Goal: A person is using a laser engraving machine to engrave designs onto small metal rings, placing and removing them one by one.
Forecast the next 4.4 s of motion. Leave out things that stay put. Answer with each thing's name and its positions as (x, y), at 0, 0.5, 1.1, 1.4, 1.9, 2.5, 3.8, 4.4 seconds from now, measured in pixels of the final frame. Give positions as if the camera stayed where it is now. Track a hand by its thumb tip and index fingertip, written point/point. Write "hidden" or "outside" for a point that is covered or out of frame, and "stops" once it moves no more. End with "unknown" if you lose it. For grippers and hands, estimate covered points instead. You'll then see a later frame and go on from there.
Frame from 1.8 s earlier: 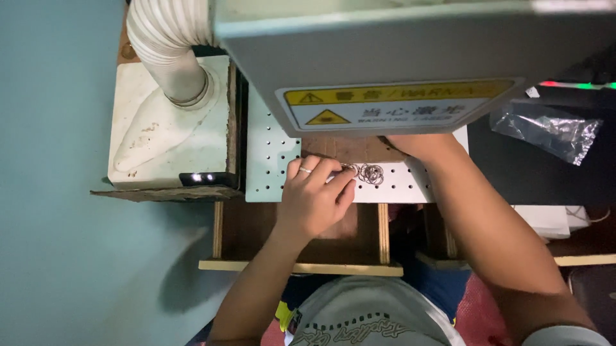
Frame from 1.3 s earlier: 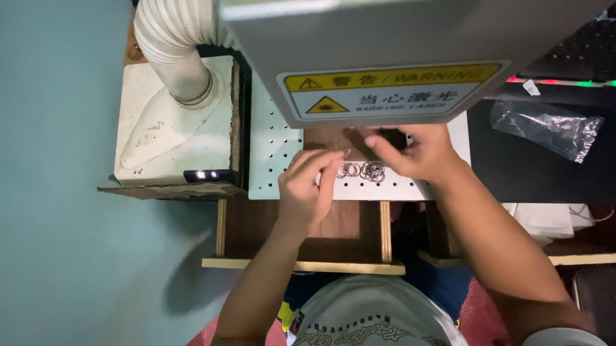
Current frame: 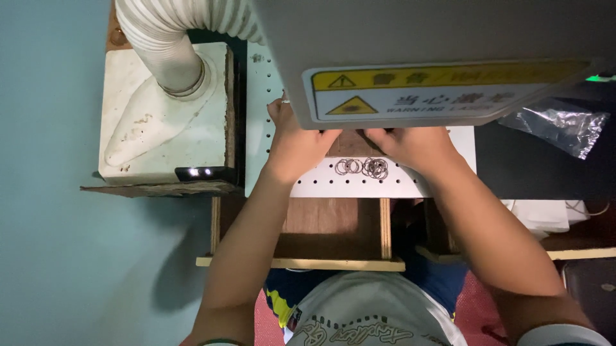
left hand: (341, 111)/(336, 103) (346, 105)/(336, 104) (348, 108)/(336, 94) (346, 127)/(328, 93) (324, 165)/(301, 135) (331, 165)/(309, 128) (340, 173)/(306, 113) (335, 166)/(322, 141)
right hand: (368, 125)/(370, 113) (368, 124)/(368, 111) (365, 120)/(366, 102) (379, 128)/(379, 104) (409, 168)/(411, 146) (402, 156)/(411, 151) (416, 156)/(420, 159) (399, 85)/(393, 93)

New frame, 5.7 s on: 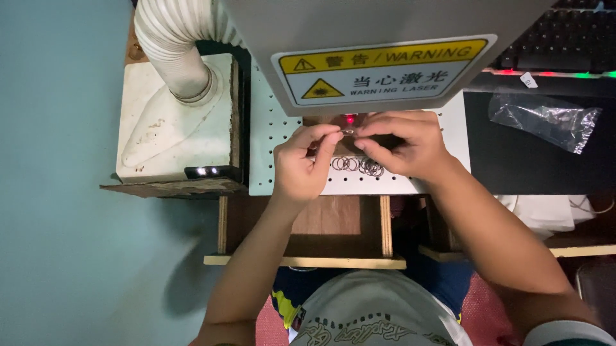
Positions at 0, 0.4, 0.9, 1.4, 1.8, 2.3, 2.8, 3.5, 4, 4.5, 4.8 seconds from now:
small metal ring: (348, 132) (351, 128) (351, 122) (351, 116) stops
left hand: (334, 135)/(335, 129) (346, 131)/(344, 125) (341, 121)/(334, 115) (342, 121)/(341, 118) (343, 121)/(342, 117) (342, 119)/(343, 115) (341, 118)/(343, 117) (341, 123)/(341, 122) (340, 124)/(340, 123) (329, 164)/(297, 112) (324, 162)/(297, 114)
right hand: (353, 138)/(357, 137) (355, 130)/(359, 128) (357, 119)/(366, 106) (359, 127)/(364, 123) (357, 123)/(357, 121) (359, 121)/(358, 116) (356, 119)/(359, 115) (356, 119)/(361, 115) (356, 121)/(362, 115) (395, 172)/(397, 122) (397, 161)/(394, 118)

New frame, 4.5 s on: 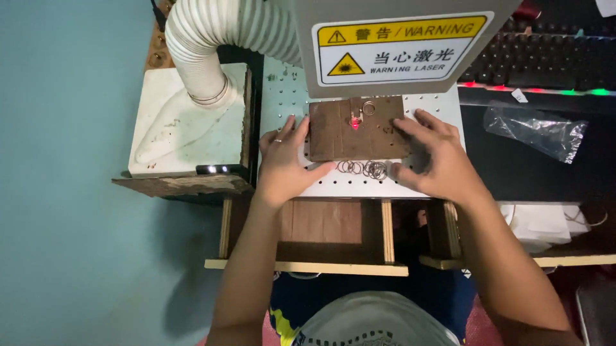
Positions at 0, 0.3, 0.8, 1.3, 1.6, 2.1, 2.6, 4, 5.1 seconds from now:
small metal ring: (356, 121) (356, 121) (356, 121) (356, 121) (356, 121) (356, 121) (356, 121) (371, 103) (373, 113)
small metal ring: hidden hidden hidden hidden hidden hidden hidden (344, 167) (358, 149)
left hand: (335, 165)/(306, 116) (330, 163)/(306, 118) (330, 167)/(306, 121) (331, 166)/(305, 120) (331, 163)/(306, 117) (332, 165)/(305, 118) (332, 166)/(305, 120) (337, 174)/(336, 171) (357, 152)/(346, 144)
right hand: (398, 174)/(400, 127) (400, 164)/(398, 123) (400, 166)/(401, 126) (400, 165)/(400, 126) (399, 166)/(399, 126) (398, 167)/(399, 125) (405, 167)/(402, 123) (379, 104)/(374, 101) (362, 149)/(366, 152)

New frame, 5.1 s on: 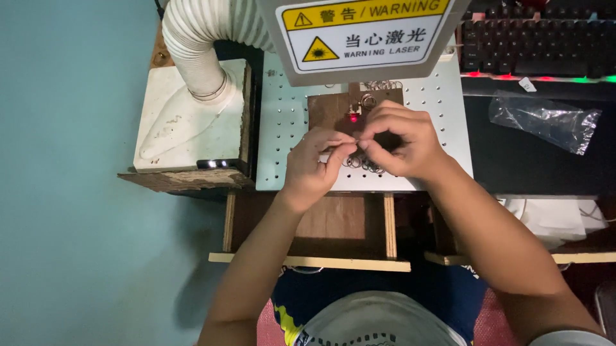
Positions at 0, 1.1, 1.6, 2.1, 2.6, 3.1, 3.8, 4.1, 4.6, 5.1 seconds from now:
small metal ring: (357, 141) (361, 114) (357, 113) stops
left hand: (355, 144)/(344, 135) (336, 125)/(336, 116) (349, 124)/(346, 113) (349, 121)/(349, 117) (349, 119)/(349, 116) (350, 116)/(350, 114) (350, 119)/(349, 117) (348, 117)/(349, 117) (349, 116)/(350, 116) (339, 128)/(327, 115)
right hand: (359, 139)/(363, 143) (368, 117)/(373, 109) (367, 118)/(379, 108) (373, 117)/(380, 114) (370, 118)/(377, 112) (370, 118)/(381, 106) (368, 123)/(375, 108) (368, 117)/(369, 111) (365, 118)/(368, 116) (393, 117)/(395, 99)

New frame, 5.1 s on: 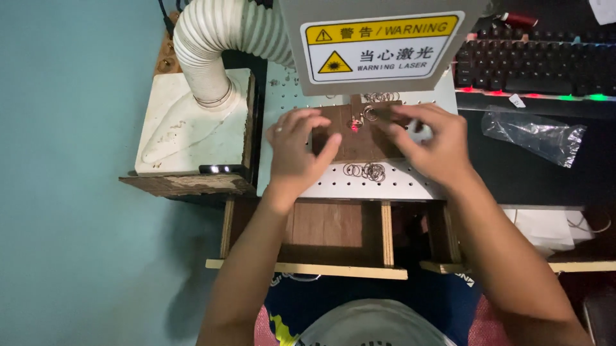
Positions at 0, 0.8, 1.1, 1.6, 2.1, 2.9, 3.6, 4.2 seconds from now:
left hand: (339, 138)/(327, 125) (328, 163)/(308, 123) stops
right hand: (390, 128)/(393, 112) (389, 167)/(395, 132) (386, 169)/(396, 136) (388, 170)/(398, 138) stops

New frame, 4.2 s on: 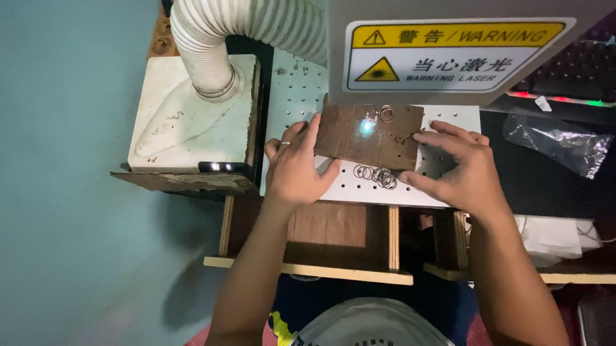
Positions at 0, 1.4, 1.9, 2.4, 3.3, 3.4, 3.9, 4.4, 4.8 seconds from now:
small metal ring: hidden hidden (386, 173) (394, 168) (398, 170) (403, 168) (378, 164) (370, 125) (369, 123)
left hand: (337, 164)/(315, 116) (340, 164)/(320, 128) (339, 162)/(323, 125) (340, 163)/(323, 126) (340, 161)/(323, 126) (339, 162)/(323, 127) (370, 166)/(376, 163) (365, 135)/(366, 124) (355, 126)/(355, 121)
right hand: (406, 177)/(419, 141) (393, 198)/(393, 189) (385, 179)/(385, 176) (403, 168)/(401, 167) (406, 171)/(405, 171) (410, 169)/(411, 169) (380, 167)/(380, 167) (381, 133)/(378, 125) (379, 128)/(376, 125)

